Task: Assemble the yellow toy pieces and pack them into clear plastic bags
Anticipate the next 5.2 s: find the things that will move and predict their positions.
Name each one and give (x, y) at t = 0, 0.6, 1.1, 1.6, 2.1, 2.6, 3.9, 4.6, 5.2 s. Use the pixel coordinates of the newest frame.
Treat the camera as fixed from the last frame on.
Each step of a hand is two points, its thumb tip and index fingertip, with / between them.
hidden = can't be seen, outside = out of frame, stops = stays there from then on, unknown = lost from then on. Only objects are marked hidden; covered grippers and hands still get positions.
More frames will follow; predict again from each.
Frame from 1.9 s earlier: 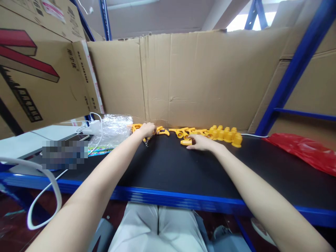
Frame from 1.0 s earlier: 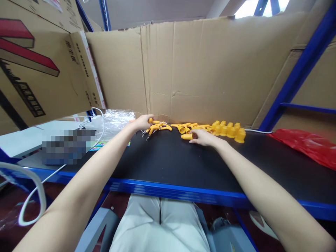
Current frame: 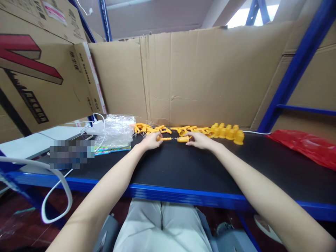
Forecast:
left hand: (162, 141)/(162, 139) (161, 142)/(161, 140) (165, 141)/(166, 139) (165, 139)/(165, 136) (166, 138)/(166, 135) (166, 139)/(166, 135) (170, 139)/(166, 134) stops
right hand: (187, 144)/(184, 137) (190, 143)/(187, 137) (183, 140)/(181, 136) (183, 137)/(182, 136) (184, 135)/(183, 135) (184, 131)/(183, 138) (184, 137)/(183, 135) (184, 128)/(186, 140) (184, 128)/(186, 139)

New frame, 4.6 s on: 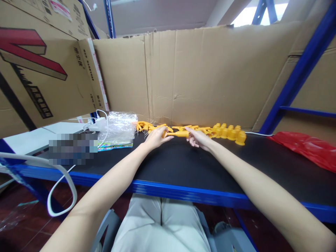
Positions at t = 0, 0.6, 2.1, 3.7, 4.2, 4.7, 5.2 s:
yellow T-handle corkscrew: (169, 134) (169, 134) (179, 122) (204, 129) (204, 129) hidden hidden
yellow bell-shaped sleeve: (184, 134) (185, 134) (194, 123) (208, 134) (208, 134) hidden hidden
yellow bell-shaped sleeve: hidden hidden (241, 138) (239, 139) (225, 139) (212, 139) (200, 140)
left hand: (173, 138)/(169, 132) (173, 138)/(169, 132) (172, 134)/(168, 119) (166, 140)/(166, 139) (166, 140)/(167, 139) (160, 136)/(165, 130) (160, 134)/(163, 132)
right hand: (186, 127)/(188, 139) (186, 127)/(188, 138) (196, 121)/(195, 123) (225, 121)/(228, 115) unknown

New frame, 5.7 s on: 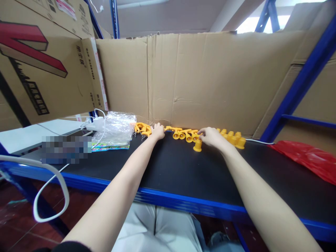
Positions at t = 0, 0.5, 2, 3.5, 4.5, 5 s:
yellow T-handle corkscrew: (158, 129) (153, 128) (161, 133) (167, 138) stops
yellow bell-shaped sleeve: (198, 145) (195, 144) (183, 142) (184, 139) stops
left hand: (164, 131)/(164, 130) (160, 123)/(158, 123) (163, 130)/(166, 131) (169, 143)/(168, 138) stops
right hand: (201, 137)/(197, 135) (198, 137)/(195, 135) (182, 146)/(180, 141) (187, 134)/(186, 144) (185, 138)/(184, 141) (185, 139)/(183, 137)

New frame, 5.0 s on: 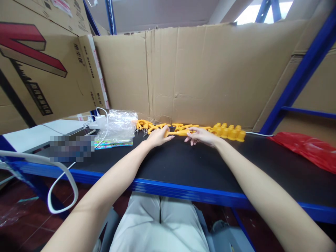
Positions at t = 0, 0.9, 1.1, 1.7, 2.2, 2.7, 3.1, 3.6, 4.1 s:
yellow T-handle corkscrew: (170, 133) (201, 115) (205, 122) (209, 127) stops
yellow bell-shaped sleeve: (184, 133) (214, 119) (215, 125) (213, 132) stops
yellow T-handle corkscrew: hidden hidden hidden (155, 128) (155, 128) (155, 128) (155, 128) (155, 129) (155, 136)
yellow bell-shaped sleeve: hidden hidden hidden hidden hidden hidden hidden (224, 131) (216, 137)
left hand: (174, 137)/(170, 131) (172, 134)/(170, 124) (172, 135)/(171, 127) (171, 137)/(172, 130) (171, 137)/(172, 130) (171, 137)/(171, 130) (161, 133)/(166, 132) (157, 133)/(163, 132) (156, 139)/(158, 136)
right hand: (187, 134)/(185, 132) (212, 119)/(215, 116) (211, 128)/(212, 121) (212, 134)/(208, 127) (209, 137)/(209, 127) (231, 132)/(232, 121) (231, 135)/(235, 127) (225, 131)/(222, 130) (213, 135)/(214, 134)

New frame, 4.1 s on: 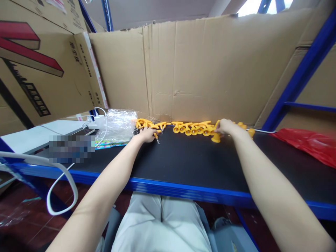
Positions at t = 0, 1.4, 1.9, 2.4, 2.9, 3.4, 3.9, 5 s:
yellow T-handle corkscrew: (155, 134) (161, 135) (164, 137) (166, 134) (167, 132) (167, 131) (168, 131) (199, 109)
yellow bell-shaped sleeve: (216, 134) (186, 136) (183, 136) (181, 134) (181, 132) (182, 130) (182, 130) (214, 113)
left hand: (155, 137)/(158, 134) (160, 137)/(159, 133) (163, 138)/(163, 136) (164, 137)/(165, 134) (164, 135)/(165, 131) (168, 134)/(167, 129) (170, 133)/(166, 129) (167, 133)/(166, 122)
right hand: (213, 132)/(215, 132) (188, 139)/(186, 130) (186, 139)/(183, 133) (182, 133)/(181, 132) (183, 133)/(183, 131) (185, 128)/(182, 133) (184, 133)/(183, 130) (208, 118)/(211, 111)

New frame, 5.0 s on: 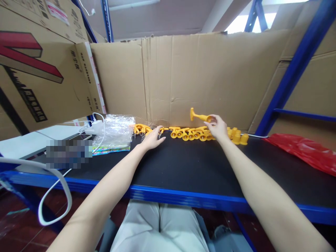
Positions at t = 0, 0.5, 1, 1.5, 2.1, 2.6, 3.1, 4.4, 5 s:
yellow T-handle corkscrew: (195, 115) (198, 129) (197, 128) (197, 128) (197, 128) hidden hidden hidden hidden
yellow bell-shaped sleeve: (209, 119) (207, 133) (206, 133) (206, 133) (206, 133) hidden hidden hidden hidden
yellow T-handle corkscrew: hidden hidden (145, 130) (145, 130) (147, 131) (149, 123) (157, 137) (165, 142) (165, 140)
yellow bell-shaped sleeve: hidden hidden (229, 136) (215, 145) (192, 141) (187, 139) (186, 140) (182, 141) (181, 138)
left hand: (165, 138)/(164, 127) (164, 140)/(165, 132) (162, 138)/(163, 134) (149, 135)/(153, 131) (151, 134)/(152, 131) (153, 122)/(151, 119) (155, 132)/(157, 130) (163, 144)/(163, 142) (165, 141)/(165, 138)
right hand: (204, 123)/(207, 117) (206, 136)/(203, 129) (225, 136)/(227, 134) (204, 136)/(210, 134) (191, 147)/(192, 141) (187, 143)/(187, 140) (186, 144)/(185, 140) (183, 145)/(181, 140) (181, 142)/(179, 138)

